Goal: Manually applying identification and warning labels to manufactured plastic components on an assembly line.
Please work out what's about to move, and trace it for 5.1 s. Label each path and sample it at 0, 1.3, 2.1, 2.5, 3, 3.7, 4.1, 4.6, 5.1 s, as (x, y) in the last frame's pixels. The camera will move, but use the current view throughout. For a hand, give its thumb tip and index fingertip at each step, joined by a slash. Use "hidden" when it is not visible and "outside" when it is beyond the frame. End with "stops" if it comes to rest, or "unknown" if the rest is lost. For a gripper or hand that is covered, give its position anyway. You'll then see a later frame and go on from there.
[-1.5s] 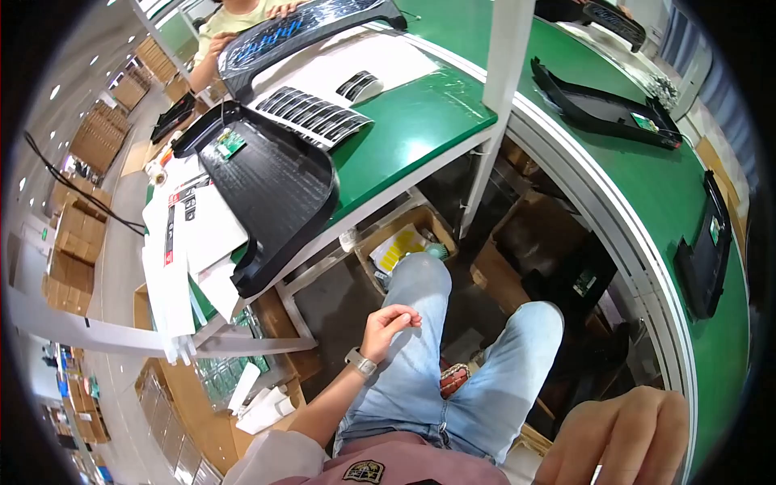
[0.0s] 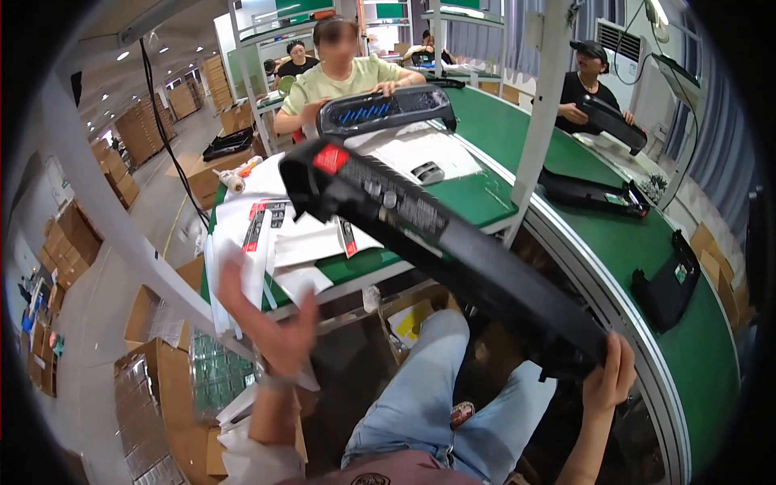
black plastic housing with circuit board: (449, 252) (453, 404) (434, 400) stops
sheet of black labels: (390, 183) (390, 183) (382, 182) (382, 181) (375, 186) (366, 208) (358, 213) (366, 207) (355, 213)
black identification label: hidden hidden hidden hidden hidden (368, 231) (354, 236) (357, 233) (412, 211)
left hand: (300, 285)/(236, 256) (385, 368)/(367, 368) (403, 229)/(397, 227) (394, 222)/(388, 220) (353, 206)/(359, 209) (341, 213)/(348, 211) (334, 214)/(344, 211) (329, 213)/(339, 209) (305, 204)/(307, 206)
right hand: (612, 354)/(612, 333) (546, 383)/(547, 377) (413, 209)/(412, 202) (411, 202)/(405, 191) (381, 230)/(370, 208) (359, 212)/(350, 204) (353, 217)/(345, 212) (353, 216)/(337, 210) (432, 214)/(436, 207)

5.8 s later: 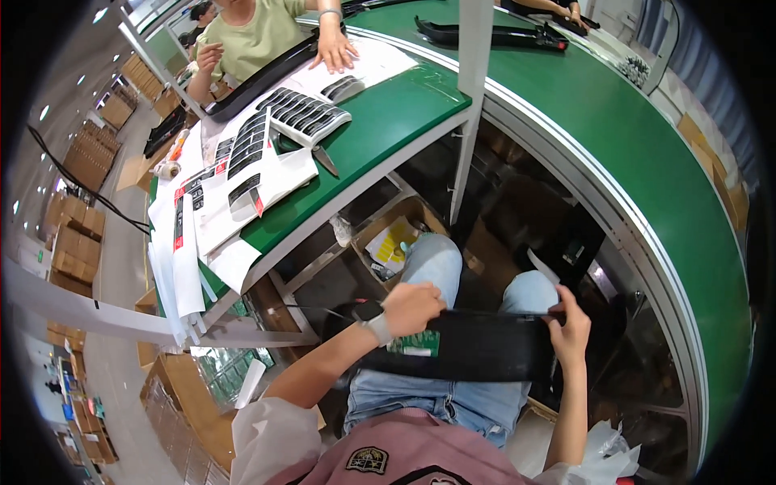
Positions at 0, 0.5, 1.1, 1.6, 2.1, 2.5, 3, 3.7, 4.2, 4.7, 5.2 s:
black plastic housing with circuit board: (449, 346) (459, 330) (475, 327) (479, 329) (484, 329) (486, 329) (497, 327) (486, 312) (529, 283) (700, 233) (681, 186)
black identification label: (543, 267) (546, 286) (526, 345) (513, 340) (511, 342) (513, 346) (511, 347) (517, 328) hidden hidden hidden
left hand: (426, 318)/(435, 307) (480, 341)/(473, 313) (494, 339)/(493, 315) (486, 339)/(478, 337) (484, 338)/(475, 338) (484, 345)/(477, 341) (485, 340)/(477, 328) (485, 311)/(484, 303) (464, 421)/(468, 418) (468, 396)/(468, 392) (460, 372)/(459, 370)
right hand: (552, 318)/(560, 287) (538, 354)/(558, 317) (549, 353)/(555, 348) (541, 342)/(548, 345) (540, 344)/(545, 348) (540, 347)/(545, 351) (536, 350)/(543, 350) (567, 341)/(555, 315) (646, 351)/(647, 337) (706, 294)/(704, 291) (583, 286)/(580, 275)

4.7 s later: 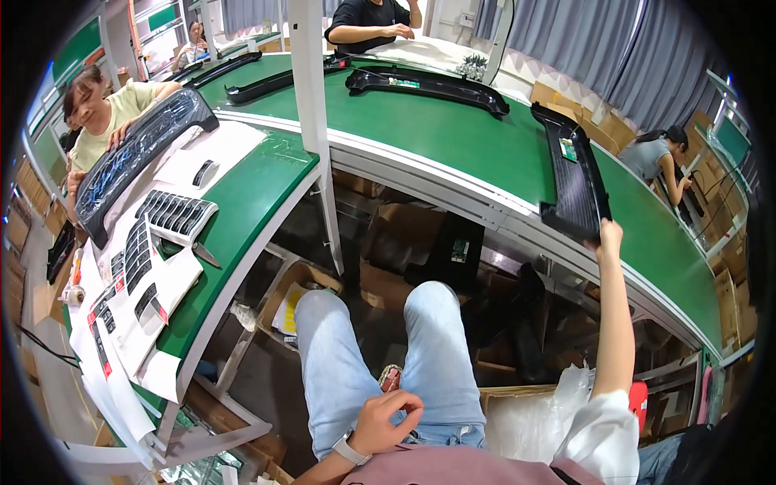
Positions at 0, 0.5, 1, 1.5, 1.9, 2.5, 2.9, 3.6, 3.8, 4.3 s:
black plastic housing with circuit board: (575, 176) (531, 149) stops
black plastic housing with circuit board: (455, 252) (455, 252) (454, 264) (432, 277) (376, 359) (378, 386) stops
sheet of black labels: (141, 267) (141, 267) (141, 267) (141, 267) (141, 267) (148, 264) (145, 244) stops
sheet of red and black warning labels: hidden hidden hidden hidden hidden (155, 306) (155, 306) (170, 322) (179, 334) (190, 330)
red and black warning label: hidden hidden hidden hidden hidden hidden hidden (175, 348) (182, 362) (198, 368)
left hand: (423, 411)/(421, 408) (407, 396)/(405, 394) (399, 371)/(397, 371) (419, 325)/(380, 292) (268, 392)/(267, 350) (230, 385)/(223, 373) (164, 308)/(146, 300) (177, 357)/(161, 331) (188, 370)/(169, 342) (188, 337)/(186, 319)
right hand: (607, 218)/(604, 217) (479, 274)/(472, 267) (470, 272)/(476, 279) (435, 300)/(434, 304) (398, 377)/(393, 367) (176, 291)/(152, 260) (167, 257)/(158, 243) (166, 300)/(160, 283) (176, 330)/(165, 312) (186, 327)/(180, 315)

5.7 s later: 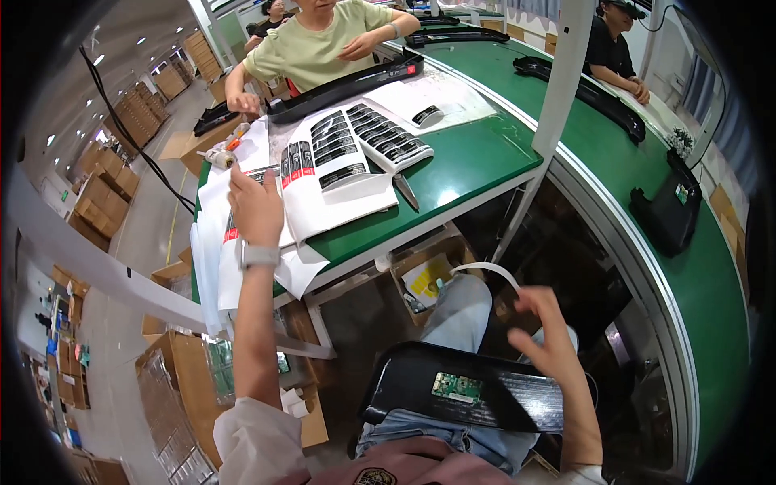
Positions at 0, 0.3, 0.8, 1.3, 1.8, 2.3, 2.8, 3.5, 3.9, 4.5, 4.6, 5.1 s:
black plastic housing with circuit board: (467, 390) (464, 398) (501, 365) (499, 361) (495, 370) (486, 373) (480, 371) (485, 372) (489, 364) (482, 365) (468, 382) (463, 390)
red and black warning label: (487, 270) (542, 347) (582, 329) (458, 348) (455, 354) (450, 360) (449, 360) (449, 359) (440, 346) (451, 331) hidden hidden
left hand: (275, 172)/(256, 167) (458, 333)/(449, 305) (442, 330)/(444, 326) (424, 325)/(433, 326) (425, 341)/(418, 345) (422, 348)/(408, 350) (421, 350)/(402, 349) (419, 347)/(393, 342) (423, 341)/(400, 338) (425, 329)/(444, 318) (410, 334)/(426, 327) (413, 332)/(414, 314)
right hand: (508, 339)/(521, 295) (553, 386)/(553, 360) (576, 386)/(595, 360) (502, 361)/(508, 357) (490, 360)/(496, 363) (485, 367)/(493, 369) (485, 367)/(493, 368) (482, 369)/(490, 368) (463, 368)/(476, 339) (555, 373)/(564, 350) (570, 395)/(582, 376) (540, 329)/(540, 316)

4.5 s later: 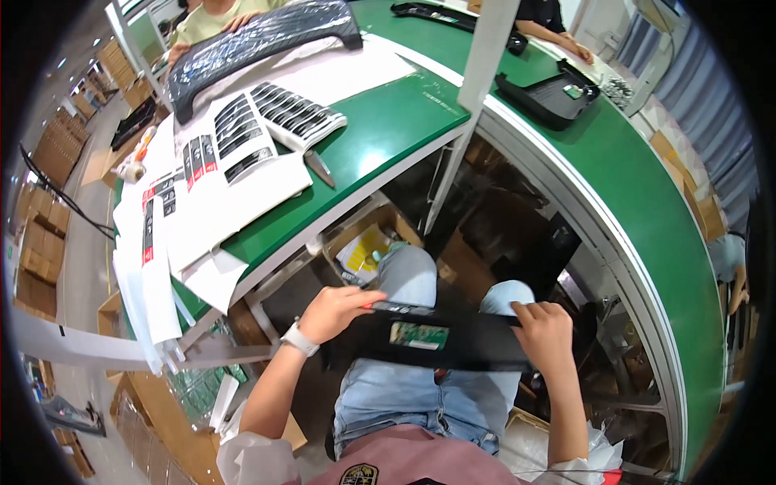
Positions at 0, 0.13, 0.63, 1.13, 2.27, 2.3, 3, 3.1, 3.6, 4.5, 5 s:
black plastic housing with circuit board: (436, 337) (426, 356) (423, 368) (389, 378) (389, 378) (389, 378) (389, 378) (389, 378) (445, 358) (469, 344) (461, 347)
sheet of black labels: (242, 137) (242, 137) (242, 137) (241, 131) (258, 175) (259, 175) (250, 136) (262, 129) stops
red and black warning label: (394, 308) hidden hidden hidden hidden hidden hidden hidden hidden (373, 320) (368, 317)
black identification label: hidden hidden hidden hidden (227, 181) (227, 181) (400, 166) (464, 229) (512, 280) (515, 355) (498, 355)
left hand: (366, 312)/(383, 296) (352, 320)/(366, 308) (354, 317)/(350, 298) (241, 205)/(220, 184) (247, 170)/(250, 186) (248, 170)/(252, 188) (194, 134)/(169, 139) (217, 136)/(187, 125) (436, 334)/(439, 319) (488, 342)/(491, 334) (478, 348)/(473, 346)
right hand: (516, 330)/(520, 306) (537, 348)/(544, 327) (490, 289)/(487, 275) (272, 151)/(264, 146) (271, 175)/(253, 166) (272, 175)/(256, 169) (439, 208)/(439, 184) (474, 282)/(473, 240) (526, 327)/(528, 300) (542, 363)/(542, 359) (524, 358)/(529, 357)

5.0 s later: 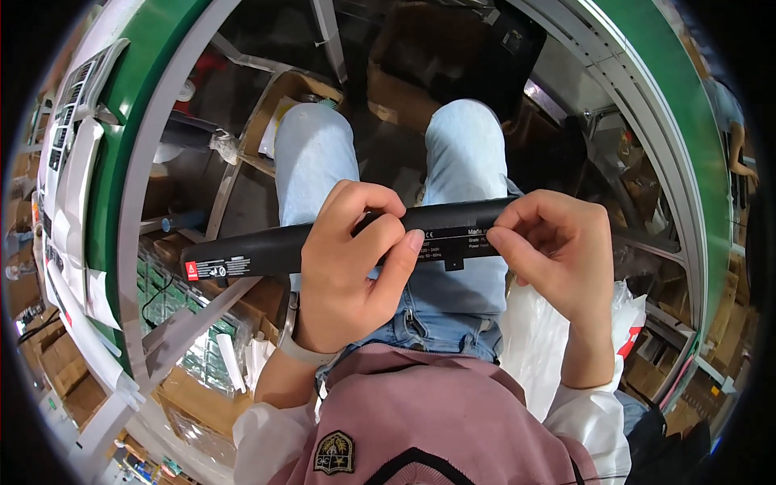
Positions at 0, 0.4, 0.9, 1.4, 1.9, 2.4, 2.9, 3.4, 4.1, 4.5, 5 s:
black plastic housing with circuit board: (388, 240) (392, 244) (394, 246) (397, 251) (380, 240) (333, 240) (671, 40) outside outside hidden hidden
black plastic housing with circuit board: (500, 58) (500, 58) (500, 58) (500, 58) (500, 58) (500, 58) (500, 58) (500, 58) (483, 90) (522, 99) (531, 167)
black identification label: (451, 241) (453, 245) (456, 249) (447, 253) (445, 243) (435, 224) hidden hidden hidden hidden hidden
left hand: (412, 238)/(399, 242) (414, 245)/(403, 242) (412, 246)/(380, 237) (411, 248)/(371, 235) (399, 225)/(372, 226) (389, 236)/(364, 237) (421, 326)/(406, 325) (358, 265)/(358, 275) (385, 239)/(385, 249) (393, 218)/(394, 231) (360, 201)/(359, 197)
right hand: (499, 235)/(506, 233) (500, 235)/(506, 232) (498, 245)/(505, 239) (495, 243)/(502, 241) (487, 257)/(477, 221) (519, 223)/(473, 200) (684, 148)/(682, 134) unknown

